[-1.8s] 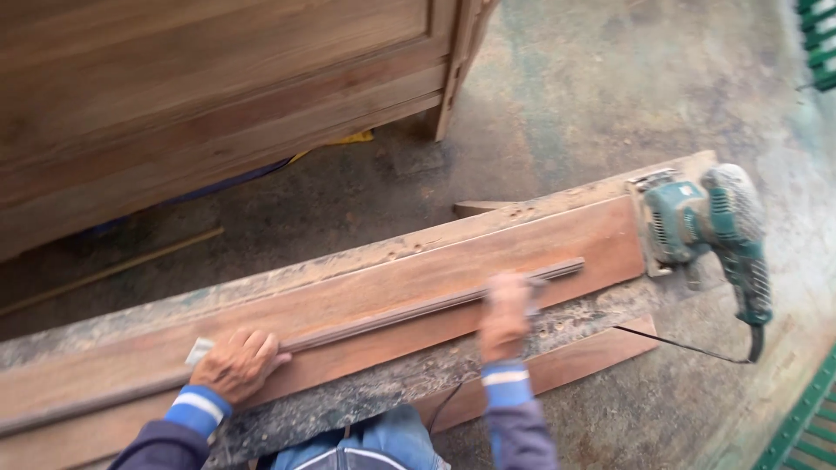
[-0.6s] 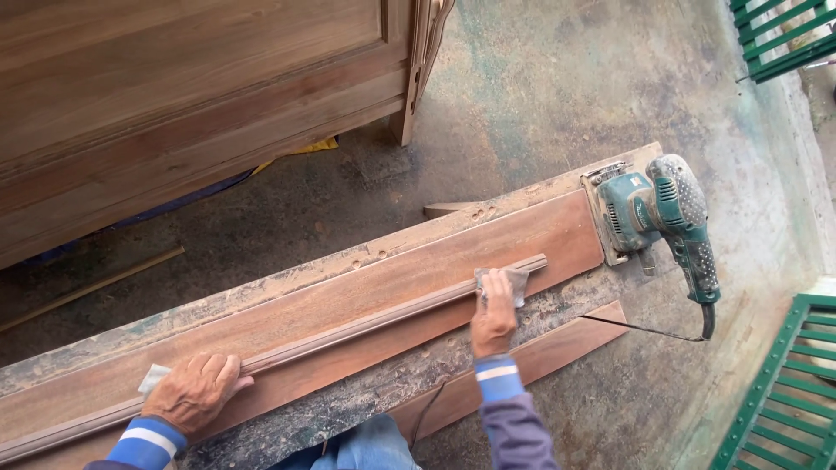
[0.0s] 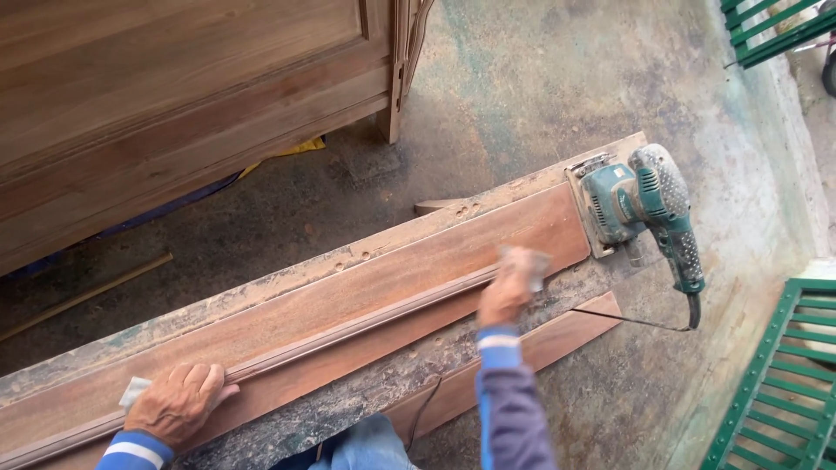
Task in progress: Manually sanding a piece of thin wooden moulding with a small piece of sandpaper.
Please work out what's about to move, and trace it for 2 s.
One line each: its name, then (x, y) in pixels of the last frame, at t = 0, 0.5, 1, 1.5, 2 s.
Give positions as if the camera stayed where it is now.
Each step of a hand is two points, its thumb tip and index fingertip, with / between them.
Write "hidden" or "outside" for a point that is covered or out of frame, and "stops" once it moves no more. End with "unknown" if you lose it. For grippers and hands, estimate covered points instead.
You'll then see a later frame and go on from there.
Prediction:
thin grooved wooden moulding: (202, 388) (211, 383) (210, 406) (201, 400) outside
folded grey sandpaper piece: (528, 266) (444, 298) (429, 312) (327, 364) hidden
folded whitish sandpaper piece: (136, 392) (134, 392) (179, 397) (103, 442) outside
left hand: (232, 393)/(216, 372) (231, 391)/(216, 370) (274, 388)/(254, 373) (203, 406)/(180, 394) outside
right hand: (512, 258)/(516, 254) (429, 304)/(439, 288) (438, 304)/(440, 289) (322, 366)/(321, 352) outside/(135, 465)

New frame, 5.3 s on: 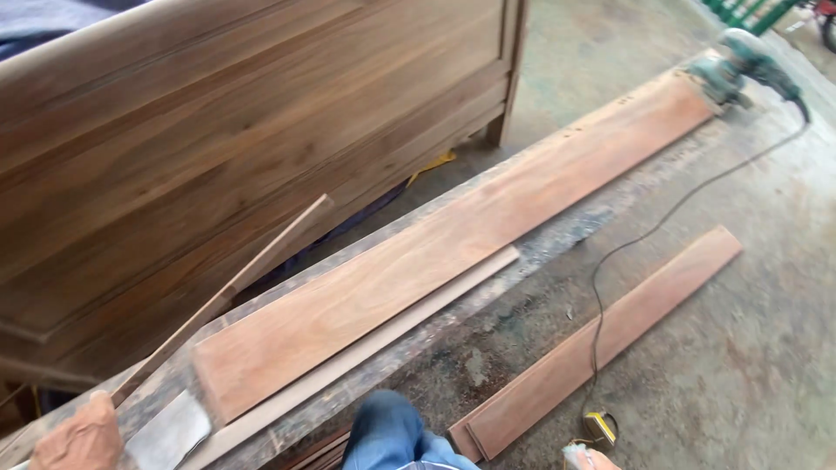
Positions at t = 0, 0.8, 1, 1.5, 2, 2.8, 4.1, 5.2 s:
thin wooden moulding strip: (131, 381) (488, 208) (503, 199) (502, 209) (529, 203) (483, 236) (522, 184) (487, 243)
folded grey sandpaper piece: (576, 454) (565, 336) (591, 350) (661, 243) (592, 161) (593, 170) (568, 174) (532, 203)
folded whitish sandpaper piece: hidden hidden hidden hidden (485, 226) hidden (466, 231) (464, 349)
left hand: (99, 409)/(97, 414) (482, 227)/(472, 226) (508, 213)/(501, 212) (535, 206)/(528, 205) (508, 201)/(504, 186) (499, 229)/(496, 205) (493, 237)/(490, 216) (457, 342)/(441, 348)
right hand: (574, 447)/(570, 442) (570, 336)/(570, 336) (596, 347)/(593, 346) (665, 238)/(658, 236) (591, 161)/(591, 164) (595, 168)/(595, 162) (556, 187)/(555, 171) (535, 217)/(525, 205)

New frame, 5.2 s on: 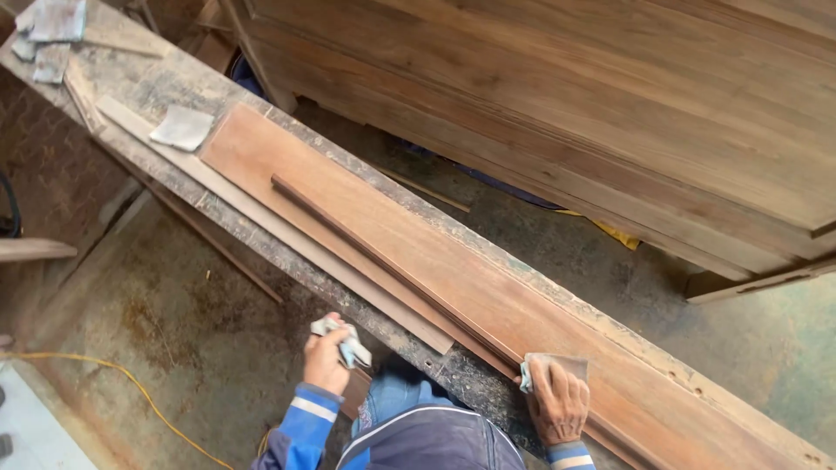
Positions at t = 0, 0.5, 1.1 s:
thin wooden moulding strip: (464, 326) (448, 340) (433, 328)
folded grey sandpaper piece: (546, 371) (534, 395) (538, 407)
folded whitish sandpaper piece: (342, 339) (370, 330) (361, 306)
left hand: (346, 329)/(338, 315) (336, 316)/(350, 308) (342, 299)/(358, 285)
right hand: (531, 381)/(536, 360) (532, 404)/(534, 376) (530, 417)/(535, 388)

